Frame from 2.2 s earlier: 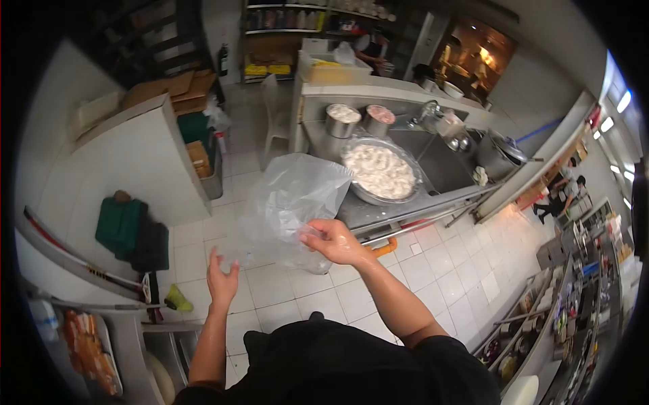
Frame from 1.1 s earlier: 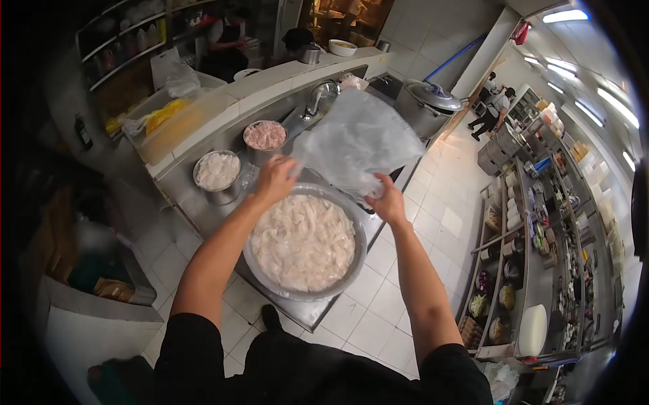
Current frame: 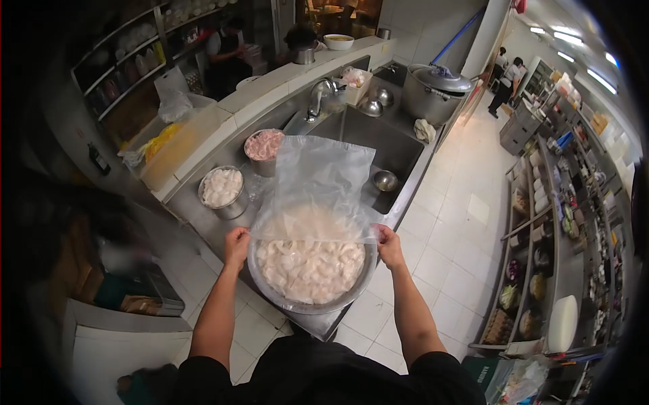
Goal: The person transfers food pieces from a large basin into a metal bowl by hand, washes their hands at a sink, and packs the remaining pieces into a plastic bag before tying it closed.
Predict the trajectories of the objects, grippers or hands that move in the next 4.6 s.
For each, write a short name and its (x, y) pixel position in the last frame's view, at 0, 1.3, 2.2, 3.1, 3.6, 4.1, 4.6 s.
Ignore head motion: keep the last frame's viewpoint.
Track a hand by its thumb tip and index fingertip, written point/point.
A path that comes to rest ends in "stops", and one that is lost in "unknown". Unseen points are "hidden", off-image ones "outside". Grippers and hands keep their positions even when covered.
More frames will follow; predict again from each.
clear plastic bag: (316, 192) (284, 224) (270, 212) (255, 186) stops
large metal basin: (311, 258) (314, 280) (311, 215) (300, 189) (292, 196) stops
pile of pale raw meat pieces: (309, 258) (314, 282) (279, 223) (260, 195) (256, 190) (258, 191) (258, 196)
left hand: (248, 236)/(249, 236) (254, 263)/(260, 283) (247, 237)/(245, 252) (255, 253)/(263, 261) (312, 201)/(324, 186) (322, 182)/(329, 173) (305, 228)/(317, 214)
right hand: (370, 239)/(371, 229) (356, 227)/(367, 226) (344, 153)/(349, 151) (300, 118)/(305, 124) (291, 126)/(297, 129) (287, 129)/(295, 129) (286, 129)/(293, 132)

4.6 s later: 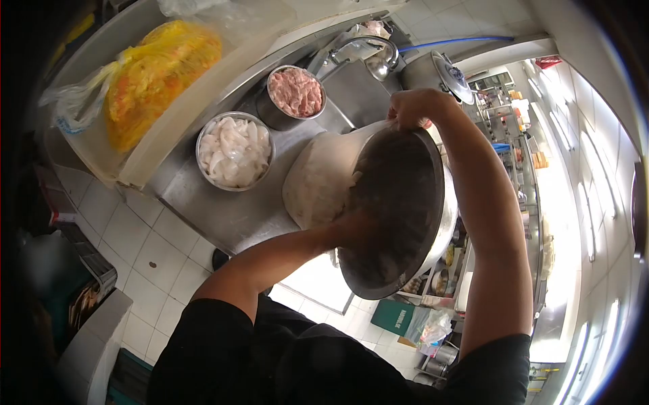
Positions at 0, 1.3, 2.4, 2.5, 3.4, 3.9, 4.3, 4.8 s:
clear plastic bag: (322, 177) (310, 173) (307, 184) (306, 190) (336, 192) (359, 187) (424, 163) (428, 157)
large metal basin: (396, 211) (395, 193) (403, 190) (408, 191) (435, 155) (366, 124) (357, 128) (356, 136)
pile of pale raw meat pieces: (318, 185) (308, 180) (305, 187) (304, 193) (334, 201) (360, 191) (424, 165) (428, 160)
left hand: (380, 236)/(388, 220) (361, 211)/(368, 194) (350, 183)/(356, 163) (340, 182)/(340, 164) (309, 242)/(307, 245) (343, 241)/(340, 238) (432, 193)/(422, 191) (444, 199)/(433, 195)
right hand: (406, 131)/(397, 127) (405, 121)/(389, 94) (449, 143)/(438, 122) (456, 145)/(447, 121) (475, 147)/(474, 145) (385, 122)/(385, 124) (354, 147)/(354, 149) (347, 102)/(339, 101)

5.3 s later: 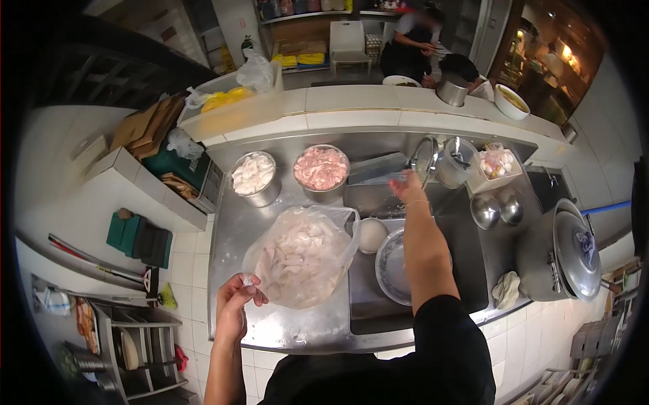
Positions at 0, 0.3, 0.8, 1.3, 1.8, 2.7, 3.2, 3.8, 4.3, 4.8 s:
clear plastic bag: (302, 256) (295, 261) (258, 270) (199, 292) (220, 298) (237, 299) (228, 306) (210, 314) (224, 305) (234, 303)
pile of pale raw meat pieces: (299, 259) (292, 263) (257, 270) (202, 294) (223, 307) (240, 305) (232, 312) (213, 319) (227, 310) (237, 308)
left hand: (252, 290)/(258, 284) (250, 288)/(255, 285) (191, 241)/(199, 247) (187, 181)/(187, 189) (197, 274)/(189, 271) (212, 281)/(208, 279) (219, 280)/(224, 282) (198, 288)/(194, 284) (204, 282)/(199, 279) (213, 289)/(206, 276)
right hand: (404, 169)/(401, 172) (377, 187)/(373, 196) (303, 190)/(308, 199) (186, 250)/(192, 256) (224, 249)/(226, 255) (205, 258)/(211, 255) (220, 282)/(230, 285) (230, 286)/(237, 287) (259, 285)/(263, 282) (275, 293)/(276, 284)

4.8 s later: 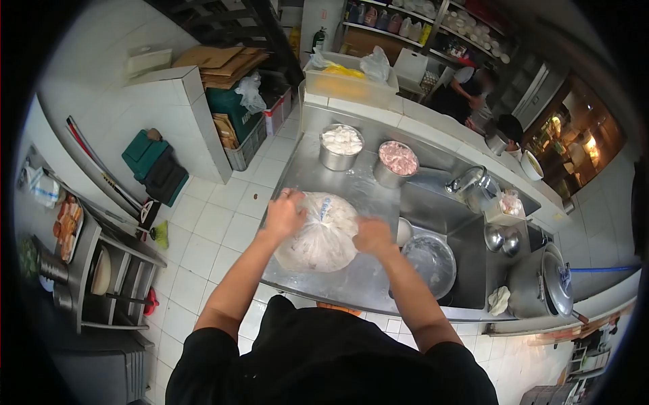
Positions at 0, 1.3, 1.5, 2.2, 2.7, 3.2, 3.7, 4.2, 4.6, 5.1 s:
clear plastic bag: (317, 233) (319, 246) (319, 247) (319, 253) (321, 254) (316, 253) stops
pile of pale raw meat pieces: (317, 239) (320, 250) (319, 253) (323, 258) (323, 259) (320, 261) (312, 256) (309, 249) stops
left hand: (306, 213)/(304, 199) (311, 212)/(305, 217) (310, 220)/(305, 227) (318, 234)/(308, 239) (315, 235)/(313, 241) (317, 240)/(315, 246) (315, 241)/(313, 247) (305, 256)/(306, 256) (197, 232)/(197, 223) (106, 254)/(107, 256)
right hand: (359, 234)/(360, 227) (338, 240)/(337, 246) (331, 247)/(330, 250) (311, 230)/(308, 232) (318, 227)/(318, 221) (321, 241)/(323, 238) (315, 246)/(317, 241) (325, 239)/(327, 235) (261, 203)/(262, 200) (151, 192)/(154, 188)

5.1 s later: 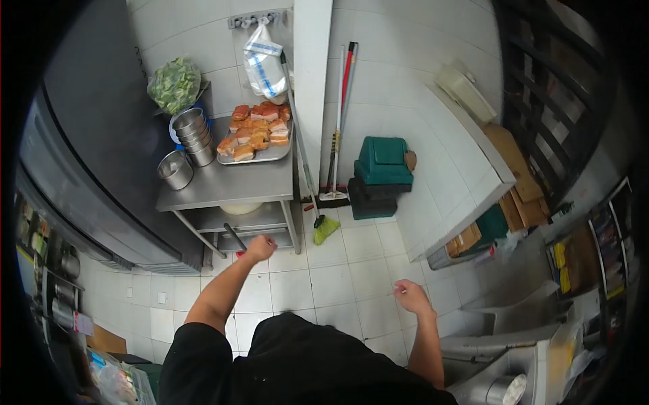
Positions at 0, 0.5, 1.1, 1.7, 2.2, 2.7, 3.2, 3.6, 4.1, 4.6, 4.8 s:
clear plastic bag with blue print: hidden hidden hidden (273, 66) (342, 170) (388, 320) (423, 366) (439, 377) (464, 376) (465, 404) outside
left hand: (276, 246)/(273, 245) (267, 101)/(257, 99) (266, 81)/(269, 84) (237, 88)/(230, 88) (326, 113)/(334, 126) (405, 280)/(398, 282) (401, 374)/(405, 370) (446, 366)/(443, 360) (464, 372)/(464, 369) (466, 352)/(472, 344) (470, 403)/(499, 390)
right hand: (398, 291)/(400, 285) (359, 234)/(361, 234) (278, 83)/(286, 71) (290, 70)/(292, 74) (365, 198)/(363, 191) (382, 366)/(389, 357) (400, 378)/(396, 373) (448, 391)/(449, 387) (469, 393)/(465, 390) outside outside

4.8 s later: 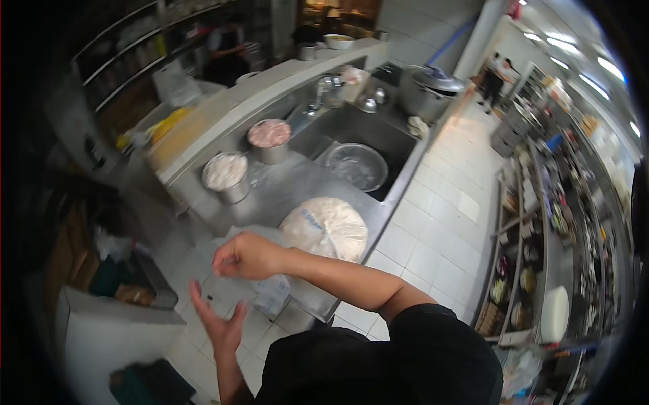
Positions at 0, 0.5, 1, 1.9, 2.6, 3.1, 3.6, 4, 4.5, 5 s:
clear plastic bag: (324, 231) (324, 231) (324, 231) (324, 231) (334, 237) (345, 234) (340, 236) (316, 225) (295, 215) (303, 218)
pile of pale raw meat pieces: (324, 233) (324, 233) (324, 233) (324, 233) (334, 238) (345, 235) (340, 236) (316, 225) (295, 215) (303, 218)
clear plastic bag with blue print: (248, 278) (234, 306) (171, 295) (281, 235) (295, 222) (318, 223) (324, 227) (290, 207) (281, 204) (290, 205)
left hand: (230, 303)/(196, 280) (204, 348)/(197, 345) (235, 349)/(208, 343) (312, 277)/(310, 284) (338, 254)/(319, 263) (357, 257)/(326, 259) (368, 266)/(326, 262) (300, 241)/(294, 250) (276, 236)/(278, 244) (321, 249)/(316, 256)
right hand: (224, 274)/(218, 271) (268, 277)/(290, 276) (227, 244)/(206, 243) (315, 197)/(315, 195) (356, 201)/(347, 194) (373, 213)/(362, 206) (378, 220)/(361, 208) (331, 196)/(332, 195) (304, 183)/(310, 182) (331, 192)/(334, 187)

